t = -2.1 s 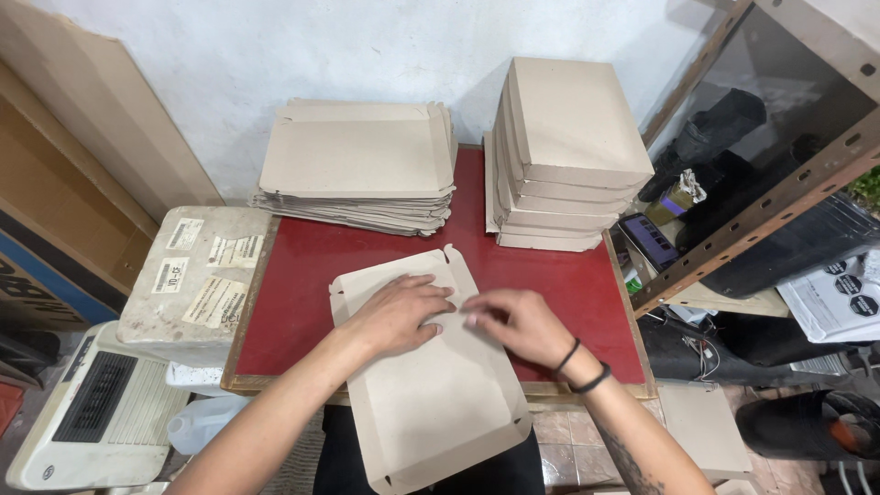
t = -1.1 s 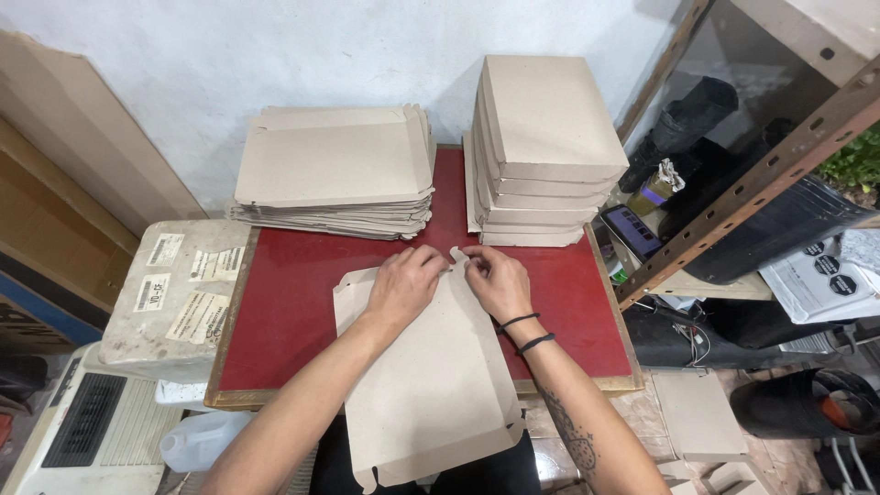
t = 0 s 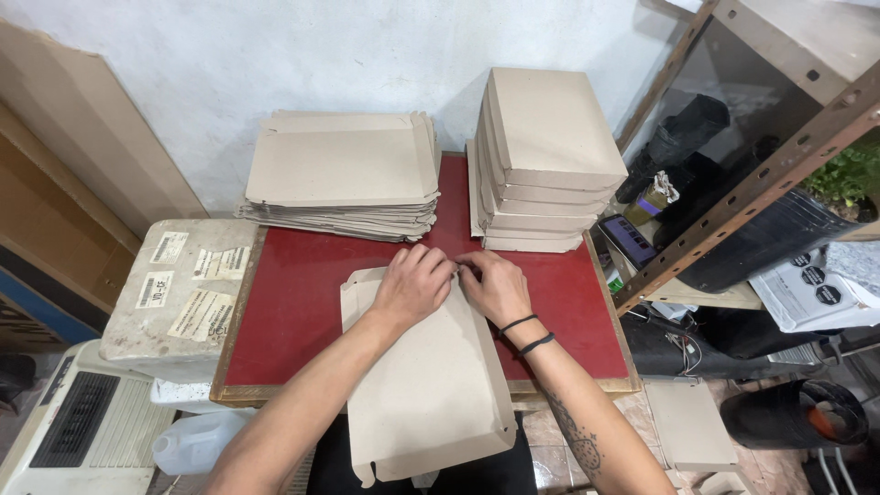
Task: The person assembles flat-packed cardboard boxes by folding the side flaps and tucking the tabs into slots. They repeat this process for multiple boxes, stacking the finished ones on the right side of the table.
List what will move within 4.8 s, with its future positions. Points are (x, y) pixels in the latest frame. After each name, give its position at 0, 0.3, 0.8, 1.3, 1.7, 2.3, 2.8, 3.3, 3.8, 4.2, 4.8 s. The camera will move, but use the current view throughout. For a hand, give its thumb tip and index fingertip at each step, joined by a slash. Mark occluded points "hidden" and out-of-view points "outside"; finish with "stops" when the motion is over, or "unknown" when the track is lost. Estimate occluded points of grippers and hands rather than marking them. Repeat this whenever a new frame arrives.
foldable cardboard box tray: (429, 370) (427, 363) (407, 352) (398, 336) (399, 334) (397, 336) (399, 338) (398, 339) (397, 334) (409, 336) (418, 353)
left hand: (448, 275)/(444, 274) (434, 297)/(427, 296) (449, 327)/(469, 320) (444, 280)/(448, 262) (444, 279)/(455, 273) (447, 282)/(455, 281) (447, 282)/(454, 281) (445, 280)/(456, 275) (436, 297)/(427, 296) (448, 336)/(449, 310) (445, 306)/(449, 291)
right hand: (461, 269)/(459, 262) (482, 281)/(487, 278) (479, 275)/(477, 259) (484, 277)/(478, 267) (492, 277)/(492, 273) (483, 277)/(479, 270) (479, 277)/(477, 270) (471, 277)/(468, 270) (489, 289)/(487, 286) (482, 293)/(484, 290) (474, 272)/(468, 258)

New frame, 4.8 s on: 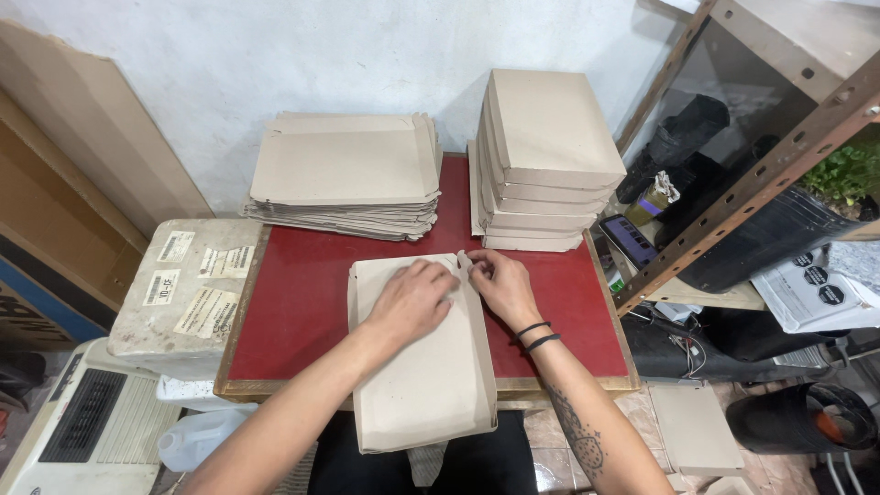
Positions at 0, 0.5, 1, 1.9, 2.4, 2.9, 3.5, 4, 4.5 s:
foldable cardboard box tray: (419, 351) (420, 352) (421, 353) (414, 357) (394, 333) stops
left hand: (446, 304)/(450, 290) (443, 278)/(446, 266) (442, 275)/(442, 273) (427, 302)/(422, 299) (445, 326)/(448, 302) (450, 311)/(447, 304) (445, 276)/(447, 275) (445, 274)/(443, 275) (442, 278)/(445, 260)
right hand: (475, 271)/(469, 257) (476, 269)/(470, 258) (471, 267)/(466, 260) (476, 283)/(476, 277) (478, 294)/(479, 290) (472, 278)/(469, 269) (481, 275)/(480, 270) (461, 274)/(459, 268) (470, 273)/(464, 262)

